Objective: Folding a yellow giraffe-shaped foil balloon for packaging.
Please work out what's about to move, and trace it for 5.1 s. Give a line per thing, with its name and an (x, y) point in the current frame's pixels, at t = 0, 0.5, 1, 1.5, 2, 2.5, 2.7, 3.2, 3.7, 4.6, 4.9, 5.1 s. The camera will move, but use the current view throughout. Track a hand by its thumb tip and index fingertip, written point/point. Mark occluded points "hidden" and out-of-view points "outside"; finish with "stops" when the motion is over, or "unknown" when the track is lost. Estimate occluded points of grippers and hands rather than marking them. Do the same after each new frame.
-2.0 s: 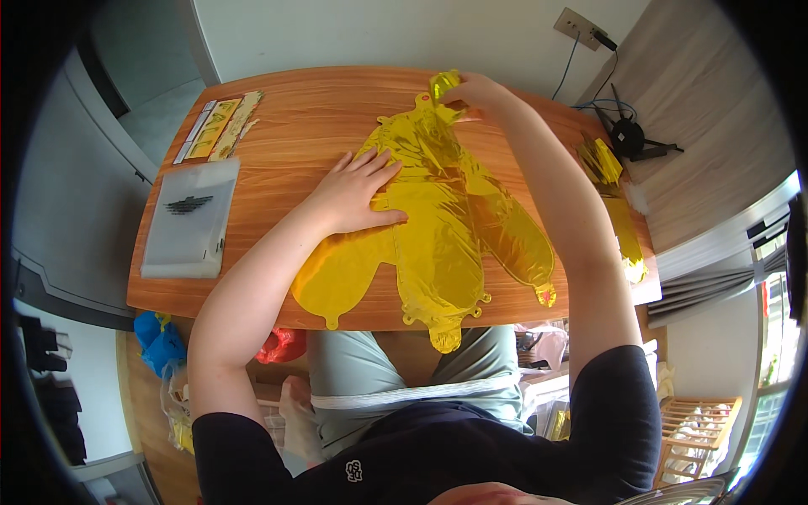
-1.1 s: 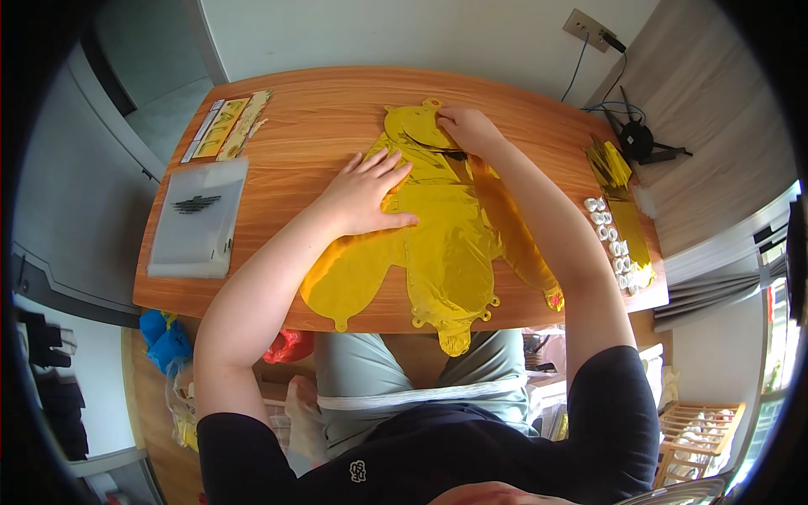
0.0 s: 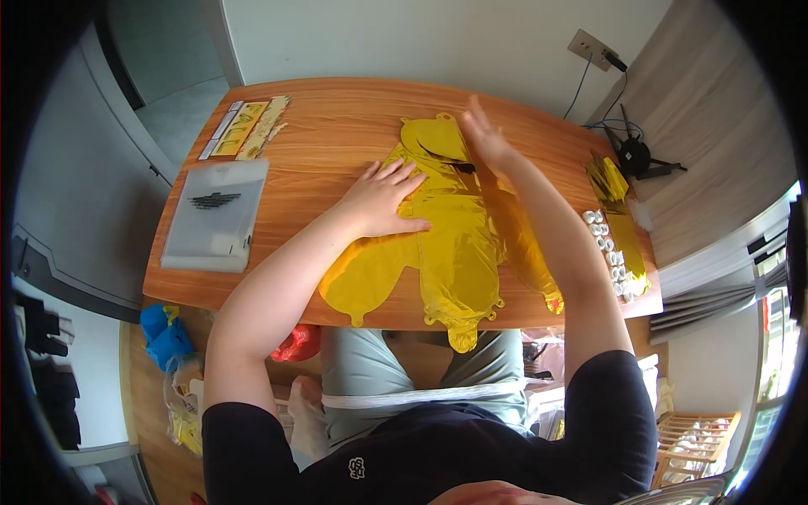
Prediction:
yellow foil balloon: (447, 221) (451, 220) (451, 225) (443, 221) (443, 221) (440, 225) (439, 227) (435, 226) (431, 224) (416, 222) (404, 220) (408, 220)
right hand: (453, 123)/(466, 106) (548, 257)/(564, 248) (547, 249)/(546, 250) (482, 255)/(477, 255) (472, 193)/(469, 171) (462, 194)/(461, 172) (457, 197)/(460, 167) (444, 206)/(456, 164) (440, 209)/(454, 164) (429, 208)/(444, 162) unknown

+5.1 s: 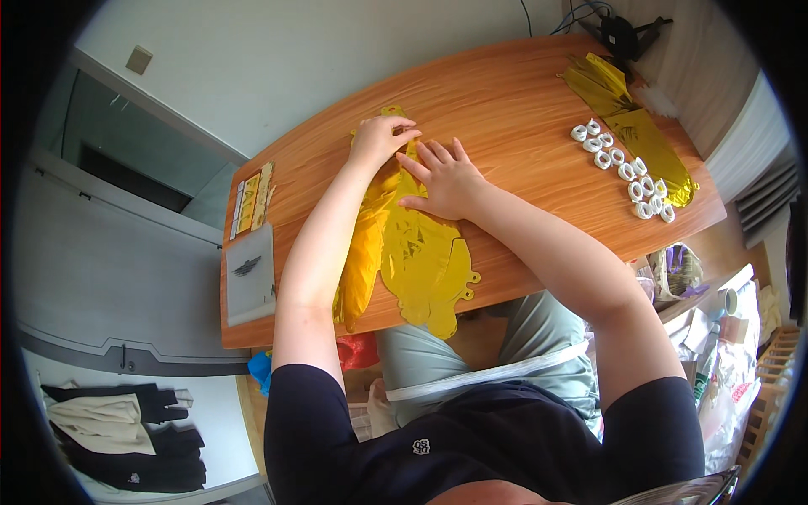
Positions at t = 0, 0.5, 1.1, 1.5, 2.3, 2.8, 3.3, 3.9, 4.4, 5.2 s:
left hand: (412, 131)/(408, 126) (414, 134)/(414, 124) (428, 180)/(431, 167) (447, 272)/(456, 254) (409, 257)/(424, 237) (387, 281)/(401, 256) (380, 251)/(402, 244) (427, 270)/(420, 223) (407, 277)/(417, 256) (419, 273)/(405, 222)

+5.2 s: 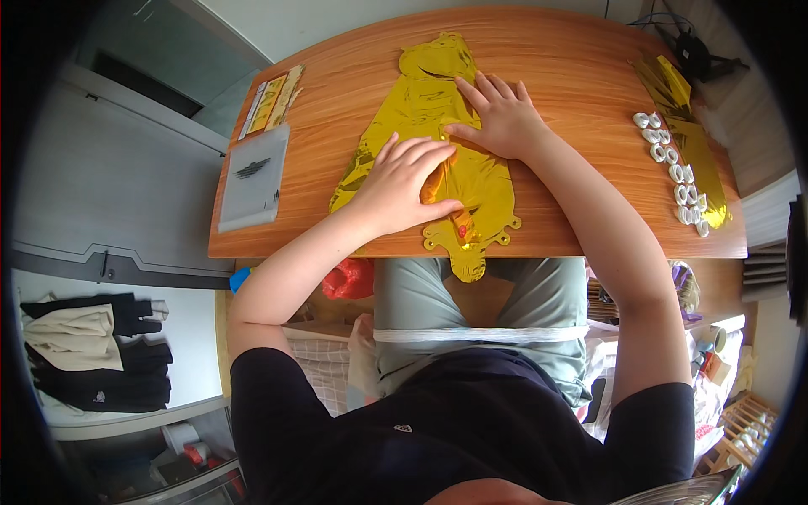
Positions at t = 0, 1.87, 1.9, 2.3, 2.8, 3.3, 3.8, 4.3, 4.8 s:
yellow foil balloon: (442, 144) (431, 148) (429, 146) (431, 150) (442, 152) (463, 153) (466, 146) stops
left hand: (452, 205)/(451, 147) (327, 250)/(347, 277) (332, 247)/(350, 271) (352, 208)/(329, 194) (338, 168)/(306, 145) (467, 150)/(470, 109) (440, 147)/(434, 102) (448, 150)/(442, 103) (459, 161)/(449, 107)
right hand: (449, 131)/(462, 76) (446, 150)/(461, 76) (448, 149)/(463, 76) unknown

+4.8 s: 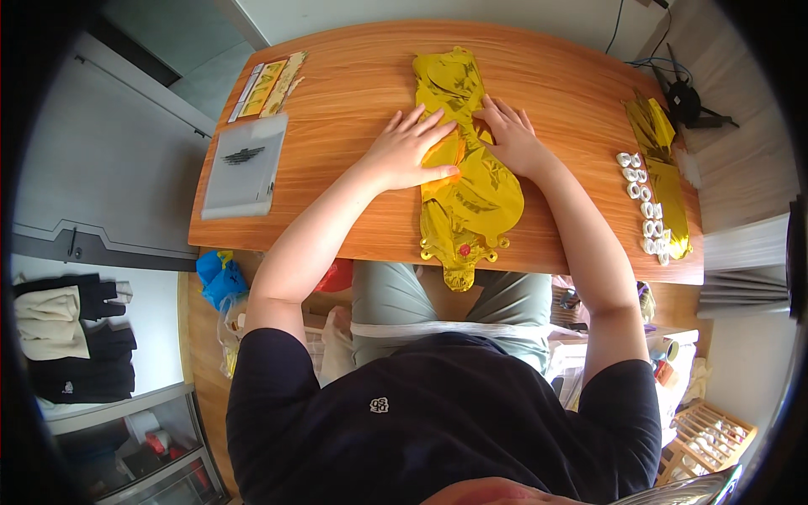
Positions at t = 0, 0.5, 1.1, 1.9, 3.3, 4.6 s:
right hand: (479, 141)/(478, 111) (479, 142)/(478, 113) (480, 129)/(478, 111) (457, 212)/(430, 204) (447, 217)/(425, 207) (462, 165)/(449, 151)

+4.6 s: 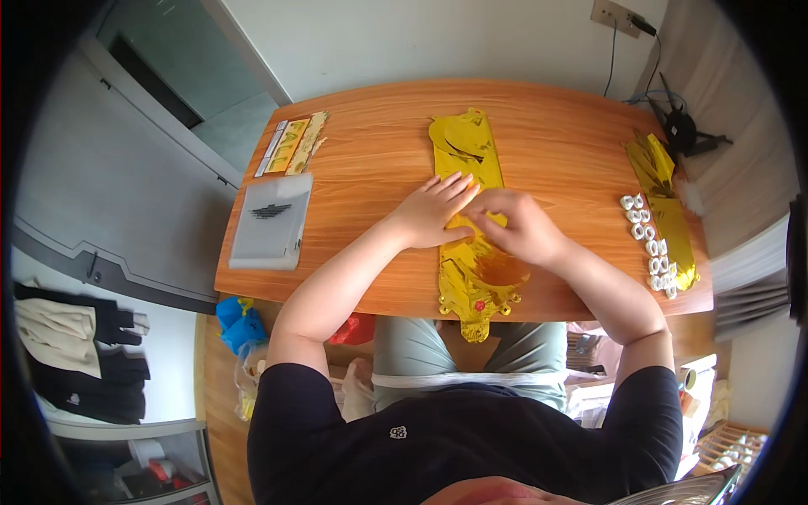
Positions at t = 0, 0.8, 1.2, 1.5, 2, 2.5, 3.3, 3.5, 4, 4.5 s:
left hand: (469, 232)/(473, 184) (477, 233)/(480, 184) (477, 232)/(481, 183) (480, 233)/(480, 182) (477, 249)/(479, 180) (476, 246)/(480, 180) stops
right hand: (476, 223)/(463, 211) (453, 133)/(444, 130) (495, 174)/(494, 166) (522, 248)/(532, 230) (516, 241)/(519, 213) (520, 250)/(504, 233) (486, 269)/(481, 252) (487, 284)/(485, 265) (488, 285)/(477, 265) (500, 277)/(493, 233)

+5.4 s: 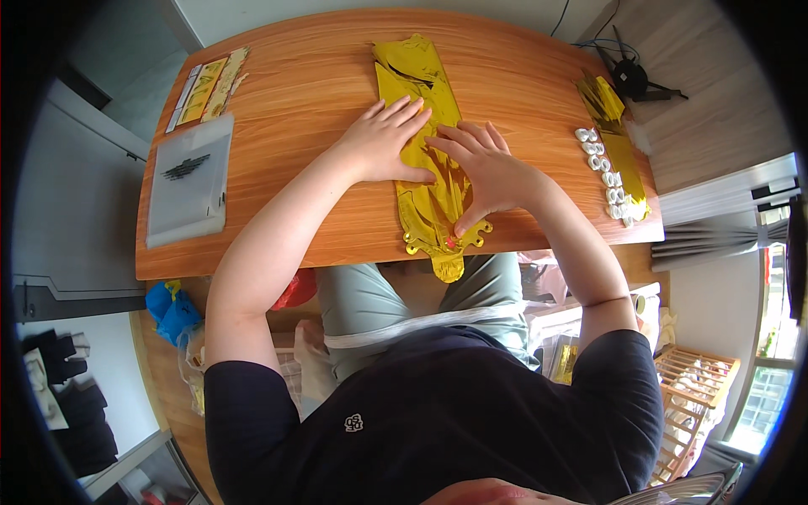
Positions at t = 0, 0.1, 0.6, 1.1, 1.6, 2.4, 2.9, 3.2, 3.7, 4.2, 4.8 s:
right hand: (463, 230)/(432, 139) (466, 226)/(440, 137) (484, 200)/(479, 157) (477, 178)/(473, 164) (476, 180)/(471, 171) (473, 178)/(468, 168) (473, 178)/(467, 169) (472, 177)/(467, 168) (477, 179)/(472, 163) (472, 187)/(467, 157) (473, 178)/(464, 151)

